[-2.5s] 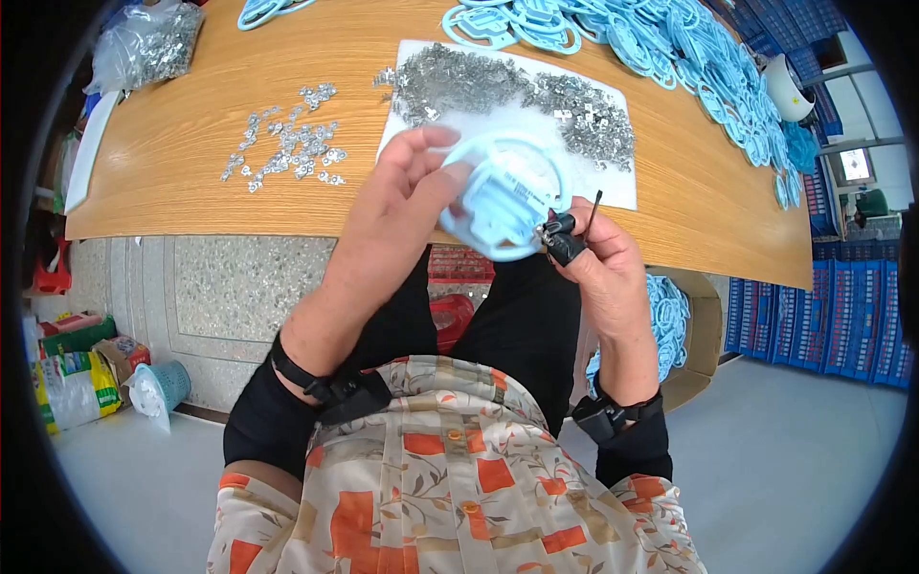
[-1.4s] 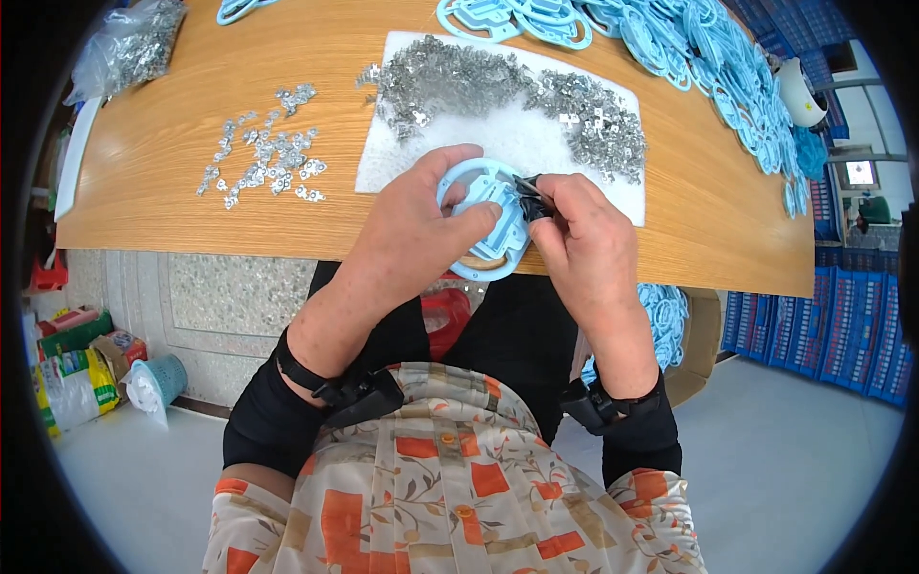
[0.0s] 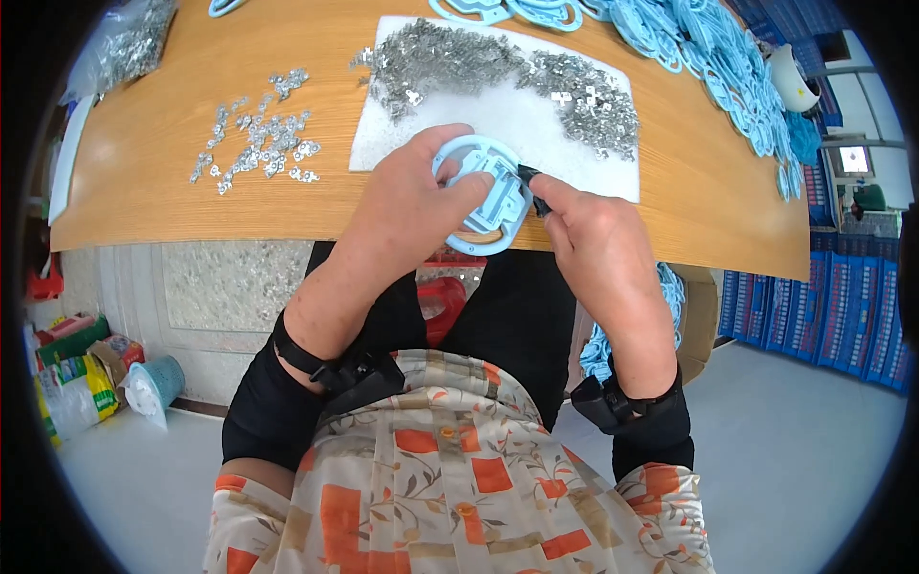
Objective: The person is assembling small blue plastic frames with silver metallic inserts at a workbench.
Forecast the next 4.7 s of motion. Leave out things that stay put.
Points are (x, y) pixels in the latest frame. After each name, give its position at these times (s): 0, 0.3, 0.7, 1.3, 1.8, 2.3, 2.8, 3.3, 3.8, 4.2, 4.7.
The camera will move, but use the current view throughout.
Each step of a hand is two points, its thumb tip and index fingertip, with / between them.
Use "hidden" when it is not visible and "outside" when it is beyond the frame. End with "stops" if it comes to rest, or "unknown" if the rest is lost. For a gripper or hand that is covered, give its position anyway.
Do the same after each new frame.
light blue round plastic frame: (478, 194) (485, 203) (497, 264) (433, 229) (492, 272) (408, 278) (407, 265) (412, 232) (428, 239) (436, 192) (453, 199)
thin metal screwdriver: (523, 181) (567, 180) (549, 213) (507, 271) (589, 243) (415, 113) (427, 108) (497, 125) (503, 140) (550, 168) (551, 168)
small silver metal insert: hidden hidden hidden hidden hidden hidden hidden (448, 159) (474, 179) (502, 178) (511, 204)
left hand: (482, 179)/(465, 137) (487, 189)/(475, 145) (470, 235)/(500, 187) (454, 211)/(476, 184) (471, 248)/(484, 190) (391, 248)/(411, 223) (408, 225)/(425, 207) (430, 175)/(433, 179) (448, 186)/(450, 189) (400, 151)/(427, 129) (438, 175)/(450, 130)
right hand: (552, 216)/(538, 189) (562, 219)/(554, 190) (550, 246)/(530, 236) (490, 286)/(492, 239) (537, 256)/(529, 229) (442, 129)/(433, 105) (447, 124)/(437, 102) (476, 171)/(474, 149) (494, 193)/(483, 181) (512, 197)/(515, 183) (527, 204)/(510, 185)

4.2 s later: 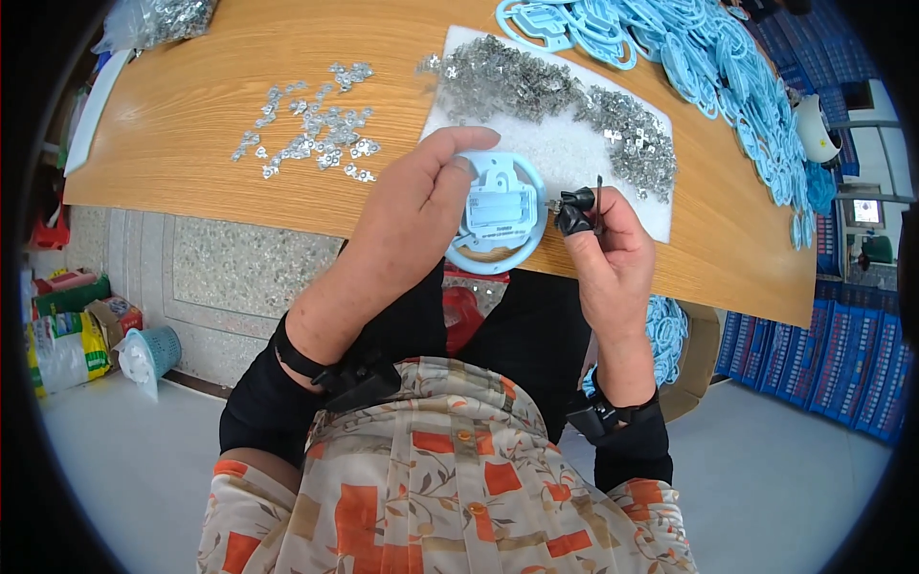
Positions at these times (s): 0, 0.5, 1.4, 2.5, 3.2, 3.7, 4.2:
light blue round plastic frame: (491, 211) (509, 221) (502, 224) (510, 277) (464, 234) (482, 293) (371, 332)
thin metal screwdriver: (599, 202) (600, 203) (533, 215) (598, 214) (604, 214) (559, 207) (380, 220)
small silver metal insert: (553, 205) (559, 231) hidden hidden hidden hidden hidden
left hand: (463, 166)/(489, 148) (500, 196)/(512, 152) (501, 207)/(500, 173) (501, 257)/(522, 214) (492, 196)/(512, 222) (469, 248)/(501, 248) (352, 294)/(383, 272)
right hand: (560, 225)/(564, 212) (574, 233)/(559, 213) (548, 235)/(549, 202) (554, 247)/(544, 237) (550, 228)/(538, 198) (507, 247)/(502, 220) (405, 232)/(405, 209)

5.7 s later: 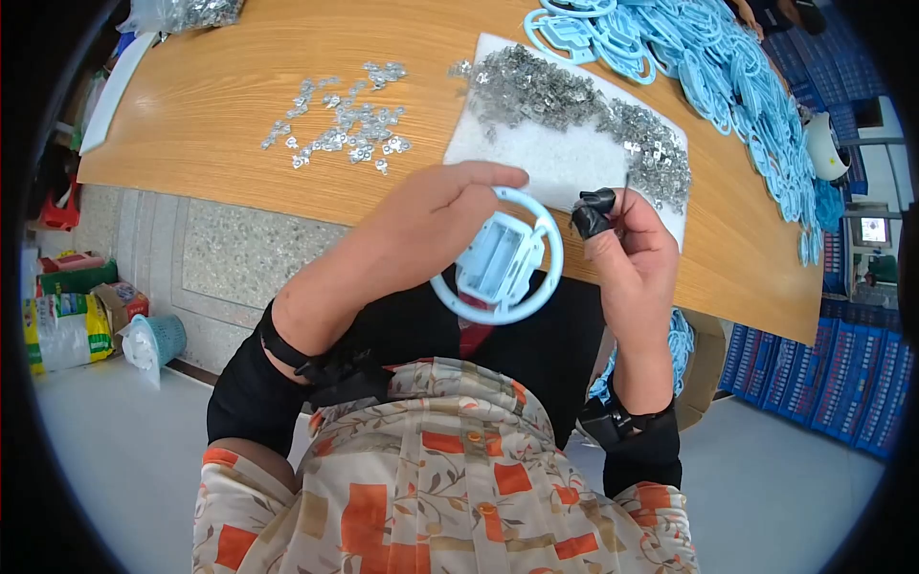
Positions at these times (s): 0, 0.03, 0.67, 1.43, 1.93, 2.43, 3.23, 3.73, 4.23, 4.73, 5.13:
light blue round plastic frame: (497, 255) (496, 247) (499, 233) (500, 233) (500, 234) (503, 233) (503, 234) (532, 272) (525, 264) (534, 284) (556, 283)
thin metal screwdriver: (625, 194) (627, 192) (546, 198) (531, 213) (529, 217) (527, 213) (570, 215) (598, 217) (643, 231) (606, 250) (621, 248)
left hand: (495, 195)/(523, 197) (491, 187)/(520, 186) (487, 177)/(506, 170) (487, 174)/(506, 168) (486, 177)/(505, 171) (493, 175)/(511, 165) (492, 176)/(512, 167) (508, 213)/(538, 202) (523, 245)/(547, 220) (560, 281)/(584, 283) (581, 279)/(591, 289)
right hand: (575, 234)/(582, 210) (578, 232)/(585, 209) (534, 232)/(541, 211) (558, 255)/(554, 220) (555, 257)/(548, 222) (570, 257)/(559, 234) (566, 243)/(562, 225) (592, 250)/(579, 234) (629, 259)/(607, 232) (571, 275)/(566, 257) (593, 270)/(578, 252)

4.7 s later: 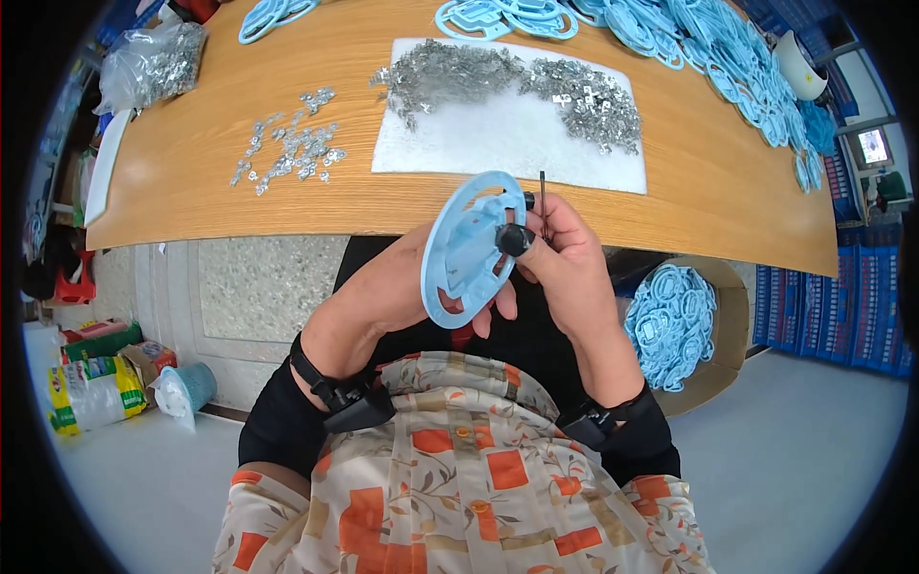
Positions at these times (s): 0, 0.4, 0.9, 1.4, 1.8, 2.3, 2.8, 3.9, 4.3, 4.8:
light blue round plastic frame: (472, 250) (498, 245) (505, 166) (550, 224) (648, 294) hidden hidden hidden hidden hidden
thin metal screwdriver: (543, 202) (560, 197) (629, 220) (630, 215) (659, 271) (683, 326) (653, 303) (590, 301) (579, 309) (571, 356)
left hand: (489, 239)/(526, 239) (514, 234)/(540, 246) (467, 142)/(474, 118) (522, 202)/(530, 164) (554, 241)/(558, 198) (598, 362)/(602, 354) (589, 328)/(587, 320) (262, 310)/(266, 309) (281, 336)/(271, 329) (273, 311)/(269, 296)
right hand: (509, 234)/(505, 219) (532, 224)/(519, 212) (670, 235)/(584, 208) (605, 229)/(592, 218) (679, 312)/(676, 300) (652, 335)/(665, 303) (601, 315)/(632, 268) (583, 332)/(557, 320) (537, 341)/(546, 329) (542, 342)/(576, 342)

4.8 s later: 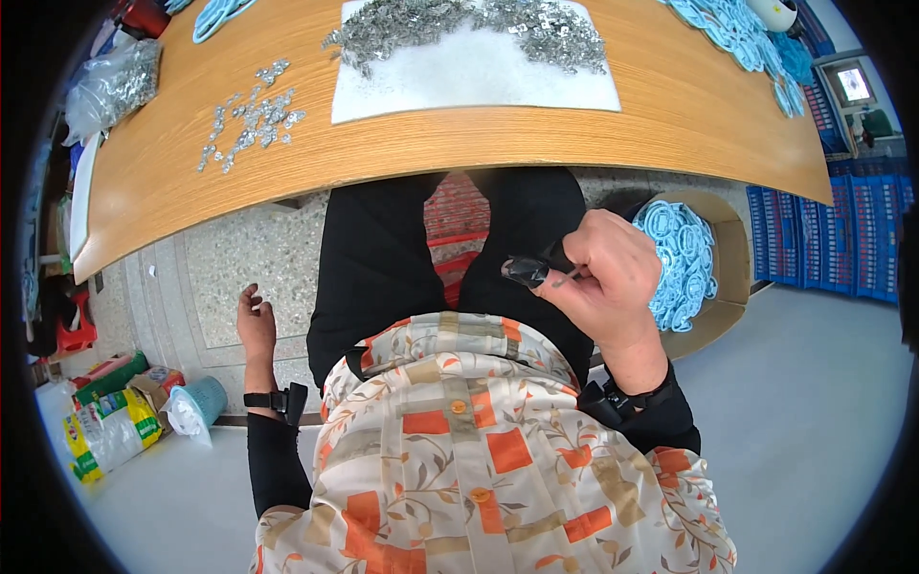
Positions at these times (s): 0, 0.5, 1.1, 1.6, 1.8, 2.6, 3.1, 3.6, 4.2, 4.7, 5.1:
thin metal screwdriver: (566, 278) (569, 305) (579, 296) (582, 285) (581, 282) (564, 195) (546, 185) (550, 188) (529, 193) (527, 202) (536, 197)
left hand: (264, 302)/(259, 288) (398, 266)/(420, 243) (501, 260)/(511, 267) (501, 257)/(504, 265) (499, 254)/(503, 265) (498, 239)/(504, 225) (509, 232)/(520, 224) (509, 223)/(509, 227) (510, 220)/(512, 223) (499, 212)/(506, 215) (501, 223)/(522, 211)
right hand: (531, 268)/(569, 262) (515, 297)/(574, 271) (524, 284)/(578, 256) (521, 276)/(576, 246) (517, 274)/(576, 243) (520, 222)/(543, 230) (531, 204)/(531, 229) (532, 207)/(527, 228) (526, 205)/(523, 255) (511, 216)/(498, 251) (512, 205)/(503, 222)

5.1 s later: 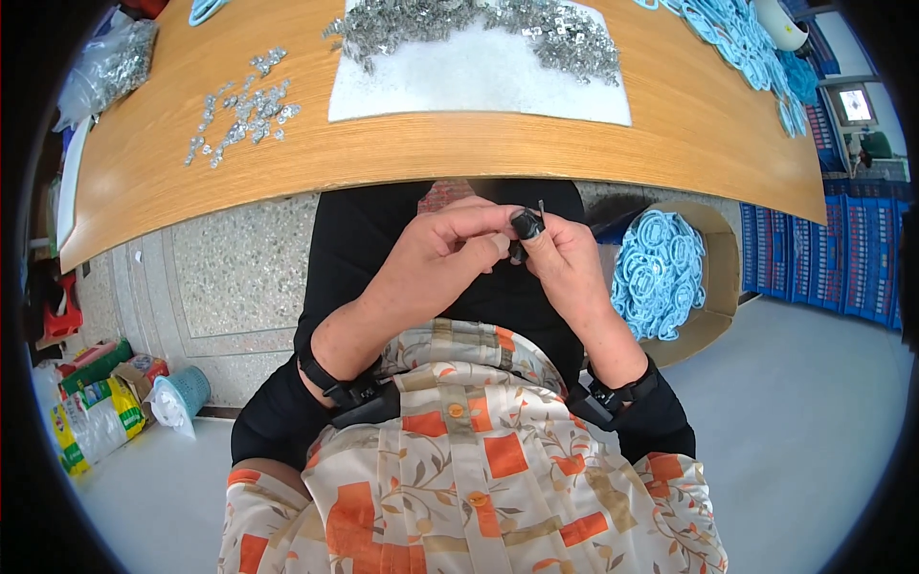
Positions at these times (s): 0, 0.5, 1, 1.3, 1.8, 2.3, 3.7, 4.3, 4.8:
light blue round plastic frame: hidden outside outside outside outside outside (466, 144) (479, 181) (468, 182)
thin metal screwdriver: (541, 211) (521, 101) (496, 8) outside hidden hidden (590, 104) (581, 124) hidden
left hand: (506, 239)/(527, 227) (517, 219)/(516, 233) (419, 136)/(431, 108) (401, 117)/(407, 105) (413, 124)/(415, 110) (413, 123)/(413, 108) (412, 123)/(447, 109) (473, 173)/(483, 142) (481, 160)/(482, 145)
right hand: (517, 219)/(505, 234) (510, 232)/(517, 246) (552, 124)/(543, 105) outside outside outside (538, 119)/(523, 111) (534, 153)/(518, 144) (556, 134)/(546, 111)

